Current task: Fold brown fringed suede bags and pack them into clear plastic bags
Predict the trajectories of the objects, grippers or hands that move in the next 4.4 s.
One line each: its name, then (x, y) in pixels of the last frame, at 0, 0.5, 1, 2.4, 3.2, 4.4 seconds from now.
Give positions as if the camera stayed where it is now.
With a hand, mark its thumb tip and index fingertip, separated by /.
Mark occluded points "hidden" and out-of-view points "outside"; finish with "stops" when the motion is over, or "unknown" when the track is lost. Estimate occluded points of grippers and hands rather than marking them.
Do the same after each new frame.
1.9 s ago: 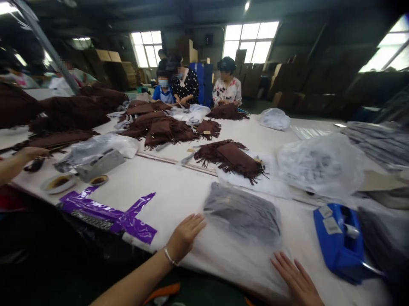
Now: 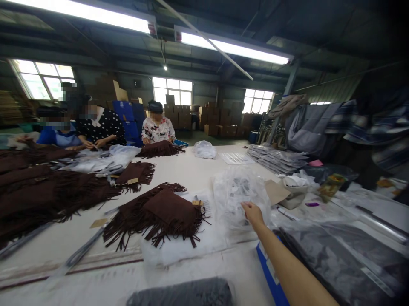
clear plastic bag packed with a fringed bag: (180, 294) outside outside outside outside outside
right hand: (242, 202)/(243, 205) outside unknown

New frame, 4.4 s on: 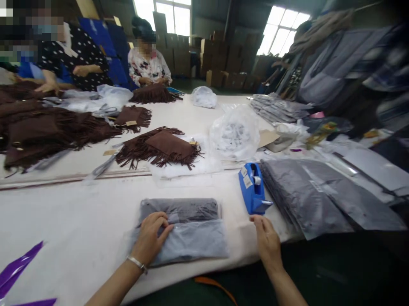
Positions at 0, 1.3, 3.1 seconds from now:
left hand: (172, 226)/(168, 228) (169, 228)/(166, 230) (146, 233)/(146, 235)

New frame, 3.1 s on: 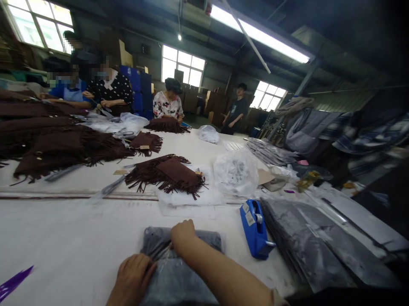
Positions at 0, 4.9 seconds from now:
brown fringed suede bag: (56, 150) (143, 189)
left hand: (155, 266)/(152, 269) (135, 203)/(144, 201)
right hand: (167, 246)/(172, 236) (187, 230)/(183, 223)

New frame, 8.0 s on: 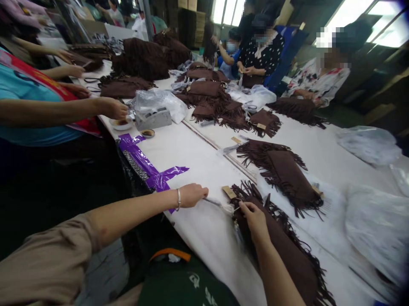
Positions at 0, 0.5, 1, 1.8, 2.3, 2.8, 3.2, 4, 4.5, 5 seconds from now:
brown fringed suede bag: (281, 247) (281, 255) (287, 257) (291, 244) (313, 264) (365, 258) (287, 264) (292, 272) (290, 270) (281, 266)
left hand: (203, 197)/(205, 198) (227, 235)/(215, 242) (248, 242)/(233, 252) (237, 196)/(246, 203) (234, 209)/(246, 228) (263, 166)/(264, 177) (220, 209)/(217, 219) (230, 234)/(220, 245) (238, 242)/(247, 268) (236, 209)/(250, 217)
right hand: (240, 203)/(239, 206) (236, 245)/(244, 223) (239, 257)/(247, 230) (306, 250)/(284, 227) unknown

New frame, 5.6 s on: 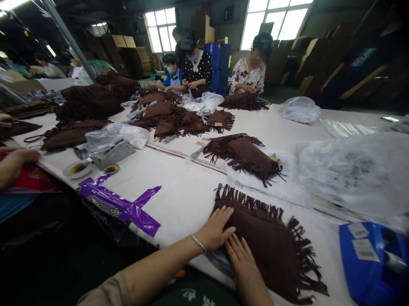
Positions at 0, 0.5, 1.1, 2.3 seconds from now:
brown fringed suede bag: (263, 242) (258, 235) (262, 237) (254, 234)
left hand: (233, 227)/(234, 210) (258, 267)/(269, 243) (272, 277)/(299, 279) (220, 187)/(222, 198)
right hand: (242, 265)/(225, 243) (327, 304)/(323, 280) (346, 284)/(302, 255) (303, 223)/(287, 225)

